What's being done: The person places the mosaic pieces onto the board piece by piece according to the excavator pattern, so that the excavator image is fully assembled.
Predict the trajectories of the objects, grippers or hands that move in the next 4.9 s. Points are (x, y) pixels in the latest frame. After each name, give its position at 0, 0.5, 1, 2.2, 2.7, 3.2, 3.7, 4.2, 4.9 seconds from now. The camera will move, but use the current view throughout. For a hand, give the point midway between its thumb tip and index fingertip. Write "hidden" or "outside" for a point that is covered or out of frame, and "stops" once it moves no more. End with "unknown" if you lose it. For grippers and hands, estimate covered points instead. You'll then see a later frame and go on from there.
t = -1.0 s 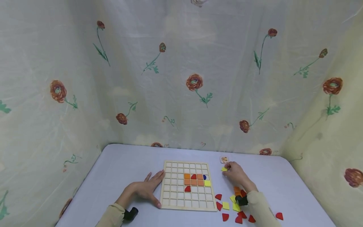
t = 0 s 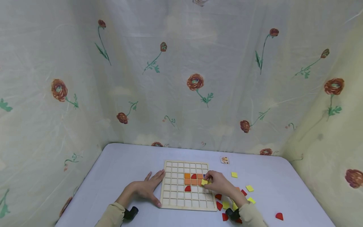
yellow square tile: (204, 182) (195, 188) stops
yellow square tile: (234, 175) (234, 175) (234, 175) (233, 175) (210, 184) (202, 188) stops
right hand: (206, 179) (197, 184) (203, 179) (233, 173) (212, 180) (204, 184) (204, 182) (218, 190) (220, 189)

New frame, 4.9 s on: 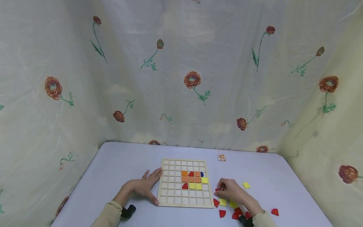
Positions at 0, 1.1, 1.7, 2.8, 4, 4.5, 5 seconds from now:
red quarter-circle tile: (218, 190) (207, 186) stops
red quarter-circle tile: (216, 203) (216, 203) (216, 203) (216, 202) (219, 193) (219, 191) (214, 189)
right hand: (217, 186) (206, 182) (205, 182) (216, 196) (219, 189) (218, 186) (214, 186)

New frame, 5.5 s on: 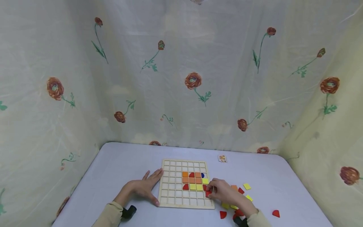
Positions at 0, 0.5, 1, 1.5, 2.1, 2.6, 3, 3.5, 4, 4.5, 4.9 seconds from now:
yellow square tile: (247, 187) (247, 187) (247, 187) (247, 186) (246, 184) (234, 184) (206, 190) (200, 193) stops
right hand: (208, 189) (209, 189) (220, 181) (245, 179) (246, 181) (234, 181) (207, 186) (202, 189) (204, 187) (238, 190) (247, 193)

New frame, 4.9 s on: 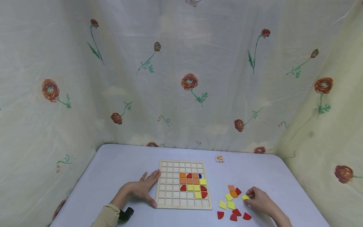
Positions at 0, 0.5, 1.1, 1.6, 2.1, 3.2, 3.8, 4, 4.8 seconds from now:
yellow square tile: (246, 197) (243, 195) (201, 195) (192, 194) stops
red quarter-circle tile: (220, 215) (220, 215) (220, 215) (220, 215) (220, 215) (219, 214) (214, 212) (214, 211) (184, 196)
right hand: (244, 193) (242, 192) (203, 190) (193, 190) (193, 189) (219, 207) (215, 206) (214, 205) (187, 192)

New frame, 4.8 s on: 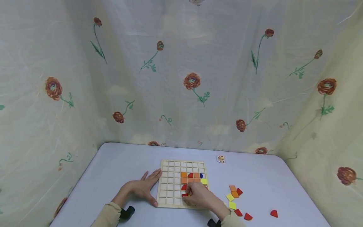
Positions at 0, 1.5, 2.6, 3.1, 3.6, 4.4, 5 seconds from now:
red quarter-circle tile: (239, 192) (239, 192) (240, 192) (231, 185) (192, 170) (184, 169) (184, 169)
right hand: (188, 191) (188, 189) (240, 188) (230, 181) (195, 168) (187, 165) (197, 168)

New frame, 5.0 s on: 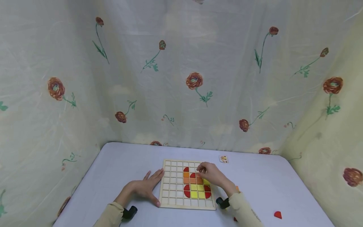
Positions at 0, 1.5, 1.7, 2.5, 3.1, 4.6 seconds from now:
orange square tile: (237, 188) (227, 184) stops
yellow square tile: (232, 198) (232, 198) (232, 198) (227, 196) (207, 176) (192, 169)
right hand: (200, 168) (228, 180) (230, 184) (228, 192) (210, 173) (201, 166)

